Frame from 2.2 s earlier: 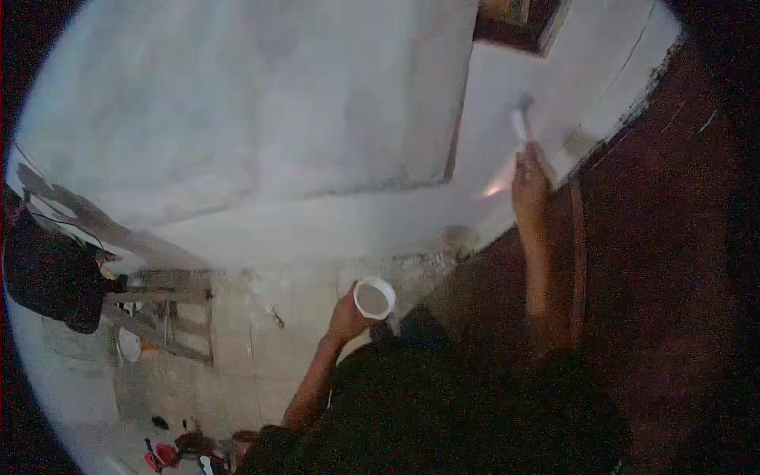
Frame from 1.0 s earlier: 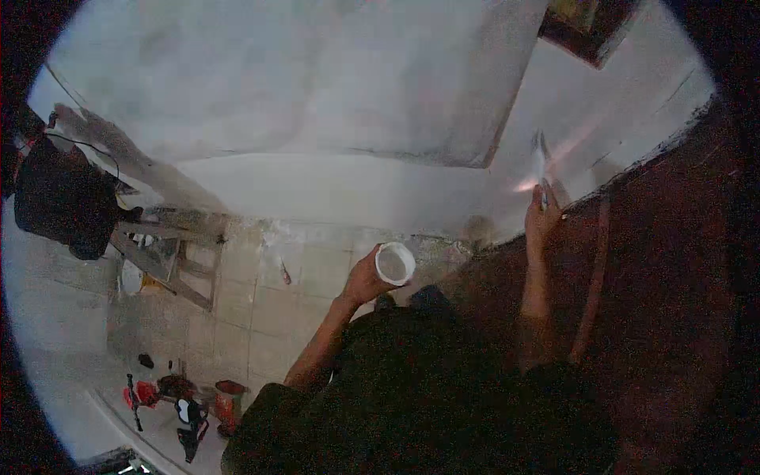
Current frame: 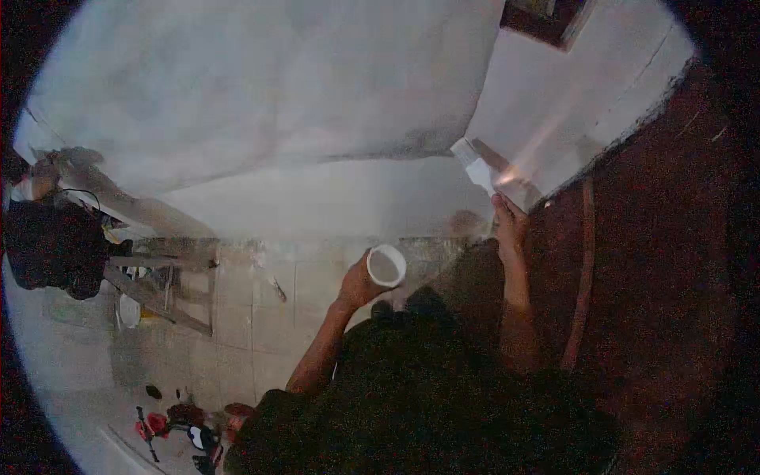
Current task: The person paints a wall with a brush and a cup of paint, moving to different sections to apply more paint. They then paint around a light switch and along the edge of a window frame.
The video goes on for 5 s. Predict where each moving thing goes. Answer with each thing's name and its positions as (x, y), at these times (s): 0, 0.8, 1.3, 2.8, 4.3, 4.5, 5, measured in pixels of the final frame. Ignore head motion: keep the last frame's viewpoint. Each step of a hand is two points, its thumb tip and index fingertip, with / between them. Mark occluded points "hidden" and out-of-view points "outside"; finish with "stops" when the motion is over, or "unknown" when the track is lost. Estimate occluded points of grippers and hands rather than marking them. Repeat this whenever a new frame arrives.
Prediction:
white plastic paint cup: (385, 266) (421, 303) (373, 365) (259, 362) (300, 320) (318, 298) (330, 278)
white-handled paintbrush: (480, 173) (435, 305) (387, 366) (269, 363) (302, 314) (324, 291) (341, 280)
left hand: (399, 284)/(380, 248) (423, 316)/(421, 284) (380, 379)/(375, 347) (266, 376)/(257, 347) (301, 329)/(303, 303) (319, 308)/(320, 284) (333, 288)/(332, 270)
right hand: (495, 195)/(498, 191) (435, 310)/(439, 305) (378, 414)/(385, 412) (304, 380)/(310, 375) (315, 323)/(316, 315) (333, 298)/(334, 292) (356, 280)/(355, 275)

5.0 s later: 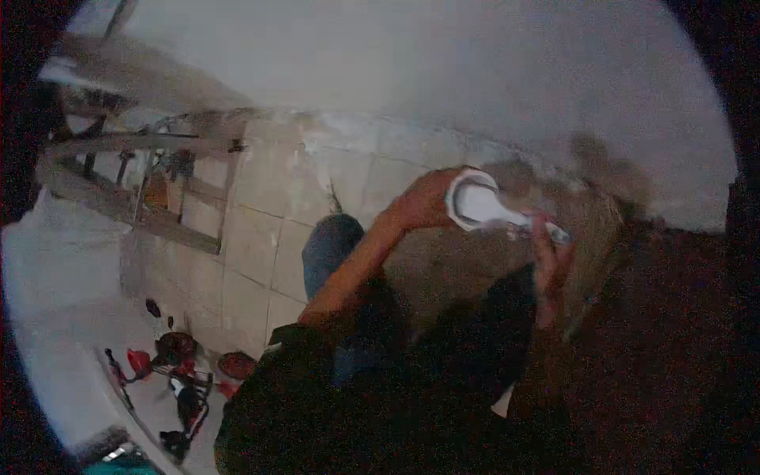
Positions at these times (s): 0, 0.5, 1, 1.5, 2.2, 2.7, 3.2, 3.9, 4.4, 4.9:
white plastic paint cup: (470, 199) (476, 190) (475, 176) (476, 175) (468, 169) (467, 164) (468, 169) (464, 172) stops
white-handled paintbrush: (496, 210) (517, 197) (523, 187) (536, 198) (518, 197) (520, 195) outside hidden outside hidden
left hand: (471, 226)/(481, 179) (464, 213)/(469, 169) (465, 205)/(469, 146) (469, 203)/(473, 148) (470, 188)/(473, 149) (468, 182)/(470, 145) (467, 188)/(467, 142) (466, 194)/(469, 147) (468, 204)/(474, 158) (467, 201)/(470, 153)
right hand: (539, 223)/(533, 209) (560, 218)/(561, 212) (558, 206)/(559, 200) (567, 216)/(568, 211) (560, 218)/(562, 216) (553, 207)/(552, 205) (562, 6)/outside unknown

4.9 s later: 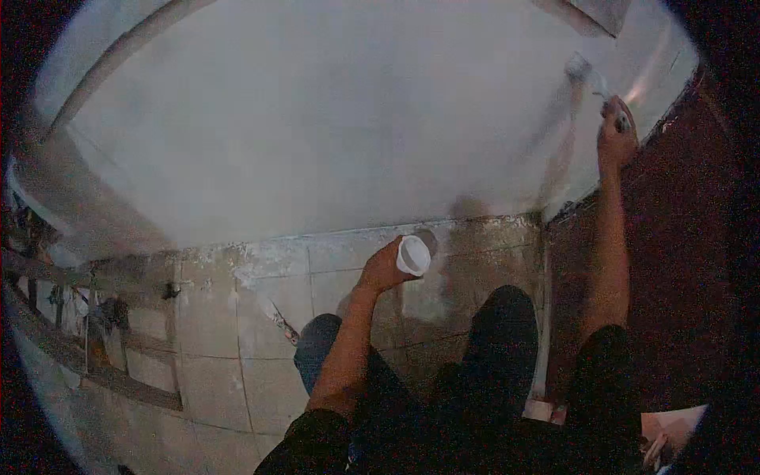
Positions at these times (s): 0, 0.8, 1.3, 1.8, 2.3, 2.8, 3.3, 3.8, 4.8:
white-handled paintbrush: (597, 85) (399, 77) (562, 109) (294, 132) (565, 132) (342, 126) (492, 119) (395, 141) (501, 179)
left hand: (420, 276)/(407, 234) (425, 279)/(411, 238) (424, 279)/(413, 236) (424, 282)/(410, 244) (422, 281)/(408, 235) (426, 281)/(412, 241) (424, 283)/(409, 241) (424, 285)/(414, 246) (415, 271)/(390, 235)
right hand: (607, 97)/(609, 93) (421, 100)/(423, 84) (561, 121)/(568, 114) (312, 160)/(309, 142) (562, 156)/(565, 148) (360, 152)/(360, 135) (511, 150)/(517, 137) (403, 176)/(410, 161) (525, 189)/(526, 186)

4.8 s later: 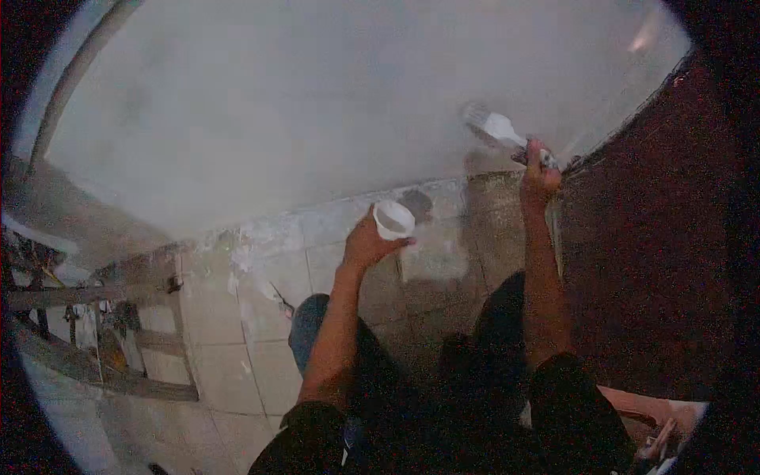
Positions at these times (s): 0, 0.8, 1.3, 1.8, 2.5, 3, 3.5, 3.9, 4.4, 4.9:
white plastic paint cup: (393, 221) (359, 216) (384, 219) (384, 217) (380, 220) (373, 219) (365, 225) (385, 236) (385, 238) (391, 239)
white-handled paintbrush: (503, 131) (395, 207) (399, 209) (397, 207) (395, 205) (402, 203) (422, 181) (374, 164) (487, 134) (421, 116)
left hand: (412, 240)/(382, 201) (383, 226)/(353, 198) (397, 229)/(379, 197) (402, 224)/(381, 193) (394, 232)/(371, 199) (381, 232)/(357, 200) (375, 238)/(350, 208) (391, 251)/(373, 214) (392, 257)/(374, 216) (396, 257)/(382, 218)
right hand: (532, 142)/(533, 138) (408, 190)/(407, 187) (404, 207)/(403, 199) (396, 208)/(395, 200) (411, 186)/(411, 189) (414, 181)/(418, 182) (450, 164)/(445, 164) (405, 172)/(404, 158) (500, 155)/(503, 148) (423, 147)/(430, 132)

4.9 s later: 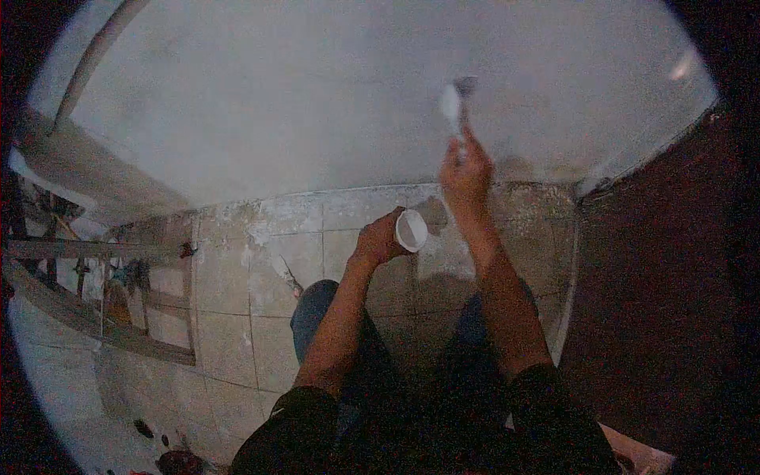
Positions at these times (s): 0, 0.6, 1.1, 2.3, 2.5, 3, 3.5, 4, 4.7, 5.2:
white plastic paint cup: (411, 230) (415, 232) (426, 232) (418, 231) (424, 229) (418, 230) (413, 230) (413, 228) stops
white-handled paintbrush: (454, 107) (436, 102) (566, 115) (554, 96) (432, 77) (555, 92) (553, 71) (504, 34) (512, 29) (548, 17)
left hand: (413, 249)/(404, 208) (421, 250)/(413, 211) (426, 253)/(422, 211) (422, 250)/(417, 210) (425, 250)/(424, 211) (421, 249)/(418, 212) (418, 247)/(413, 210) (416, 246)/(411, 207) (417, 243)/(407, 197) (419, 246)/(409, 199)
right hand: (452, 139)/(462, 124) (455, 135)/(459, 115) (561, 135)/(570, 127) (548, 120)/(556, 117) (456, 112)/(463, 94) (575, 121)/(578, 114) (545, 91)/(555, 85) (531, 73)/(537, 59) (517, 60)/(528, 50) (582, 50)/(585, 39)

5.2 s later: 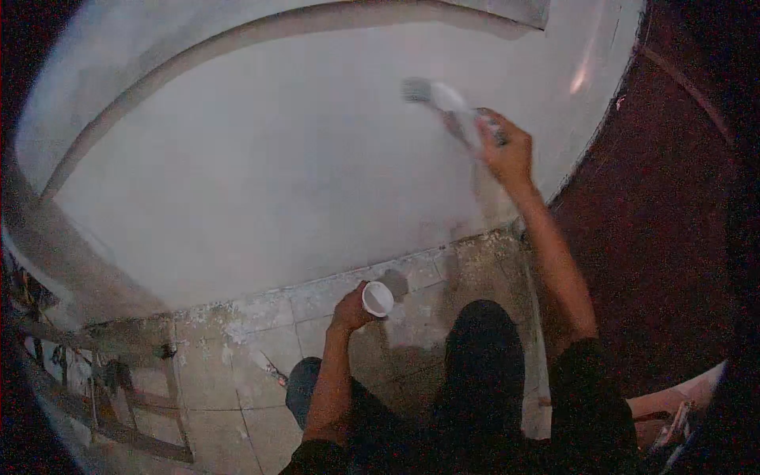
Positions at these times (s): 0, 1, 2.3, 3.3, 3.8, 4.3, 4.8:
white plastic paint cup: (376, 299) (389, 304) (389, 302) (388, 314) (380, 304) (385, 308) (378, 303)
white-handled paintbrush: (450, 102) (354, 48) (386, 67) (314, 227) (406, 211) (365, 220) (376, 215)
left hand: (386, 317)/(368, 280) (393, 322)/(383, 288) (396, 318)/(384, 285) (392, 323)/(378, 292) (386, 323)/(374, 288) (388, 325)/(380, 288) (384, 322)/(369, 284)
right hand: (480, 121)/(482, 110) (382, 61)/(384, 53) (419, 87)/(420, 72) (333, 252)/(336, 235) (424, 225)/(426, 217) (363, 237)/(369, 240) (393, 229)/(397, 221)

